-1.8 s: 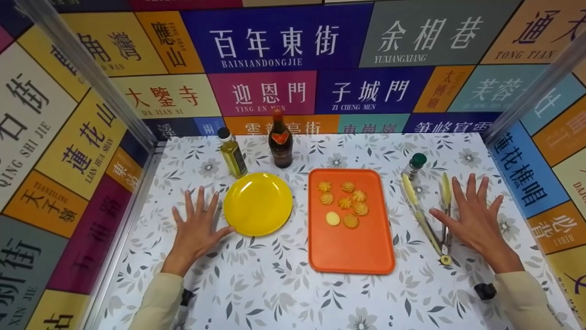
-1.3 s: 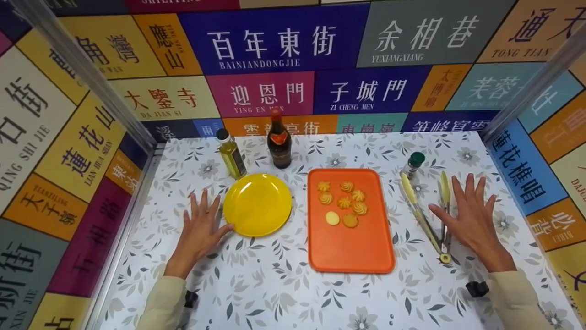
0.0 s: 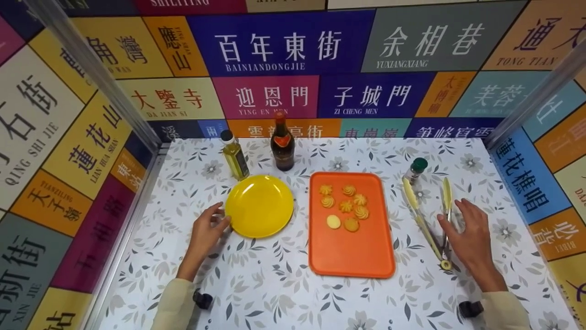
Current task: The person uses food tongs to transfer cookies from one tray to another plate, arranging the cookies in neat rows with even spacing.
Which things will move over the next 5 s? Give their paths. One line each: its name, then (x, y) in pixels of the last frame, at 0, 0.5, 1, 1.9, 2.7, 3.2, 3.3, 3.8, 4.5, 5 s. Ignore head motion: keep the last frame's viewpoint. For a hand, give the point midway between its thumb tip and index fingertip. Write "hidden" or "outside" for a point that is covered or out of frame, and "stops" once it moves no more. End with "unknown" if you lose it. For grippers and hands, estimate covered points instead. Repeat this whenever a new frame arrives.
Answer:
metal tongs with yellow tips: (434, 222) (434, 222) (434, 222) (434, 223) (435, 222) (446, 220) (449, 219) (448, 221) (453, 219) (452, 216)
right hand: (453, 206) (446, 208) (443, 210) (438, 217) (438, 223) (446, 222) (449, 220) (449, 221) (455, 219) (457, 216)

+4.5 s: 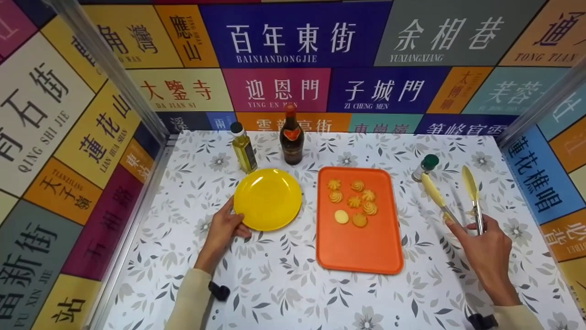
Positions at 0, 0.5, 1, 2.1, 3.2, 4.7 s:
metal tongs with yellow tips: (464, 217) (463, 214) (463, 211) (452, 210) (436, 210) (416, 225)
right hand: (466, 217) (468, 214) (468, 211) (454, 210) (438, 210) (423, 225)

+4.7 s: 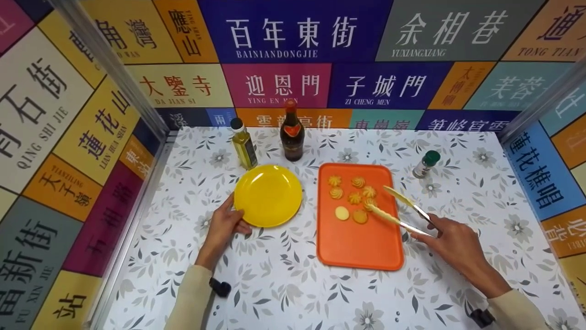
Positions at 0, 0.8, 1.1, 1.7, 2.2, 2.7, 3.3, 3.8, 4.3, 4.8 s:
metal tongs with yellow tips: (417, 221) (415, 223) (414, 223) (413, 221) (411, 220) (411, 219) (410, 213) (405, 210) (397, 206) (389, 203)
round swirl butter cookie: (370, 204) (370, 204) (370, 204) (371, 203) (371, 203) (370, 203) (369, 196) (365, 193) (356, 191) (349, 189)
right hand: (423, 221) (422, 222) (422, 220) (418, 217) (417, 217) (417, 217) (418, 211) (413, 208) (404, 206) (398, 201)

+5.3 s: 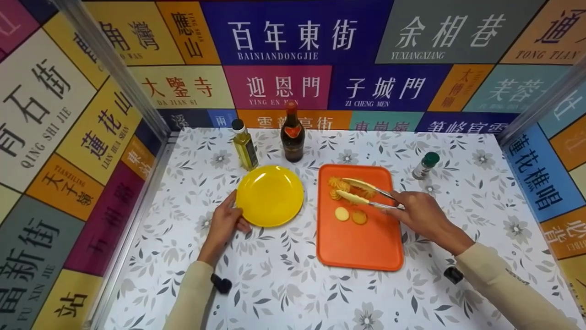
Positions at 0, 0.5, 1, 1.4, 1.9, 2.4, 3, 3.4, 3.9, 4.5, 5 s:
metal tongs with yellow tips: (382, 200) (373, 198) (368, 198) (363, 197) (355, 196) (343, 195) (335, 191) (327, 189) (316, 188) (304, 188) (296, 191)
round swirl butter cookie: (343, 186) (335, 185) (329, 186) (325, 186) (316, 187) (306, 188) (298, 184) (290, 184) (280, 183) (269, 183) (262, 187)
right hand: (390, 198) (383, 197) (378, 194) (373, 195) (364, 194) (354, 195) (344, 191) (336, 190) (327, 191) (312, 187) (304, 191)

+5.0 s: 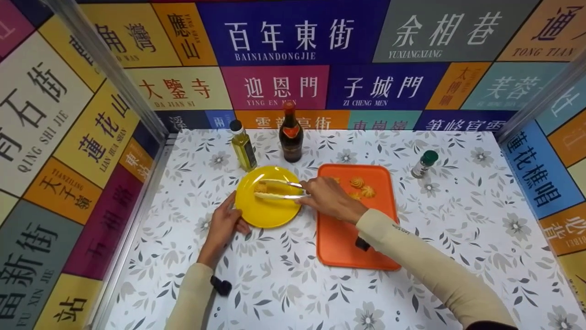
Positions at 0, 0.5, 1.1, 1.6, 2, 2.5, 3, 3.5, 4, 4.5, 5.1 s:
metal tongs with yellow tips: (295, 192) (291, 192) (289, 192) (287, 192) (288, 190) (293, 188) (310, 186) (324, 185) (341, 184) (355, 182) (375, 183)
right hand: (303, 192) (299, 192) (298, 191) (293, 191) (295, 189) (304, 187) (319, 186) (333, 186) (350, 186) (366, 182) (383, 182)

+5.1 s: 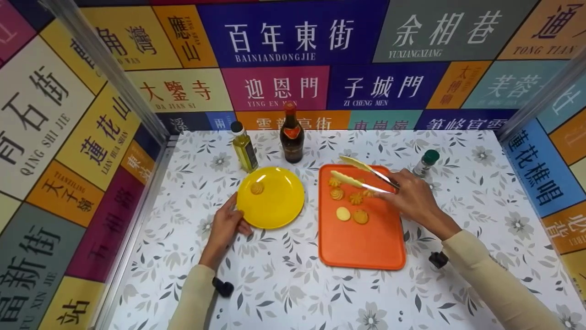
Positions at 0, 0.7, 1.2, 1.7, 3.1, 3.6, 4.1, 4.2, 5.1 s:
metal tongs with yellow tips: (376, 182) (394, 185) (399, 186) stops
right hand: (385, 182) (401, 186) (408, 186) (408, 187) (405, 190) (403, 189) (399, 188) (400, 188) (407, 186)

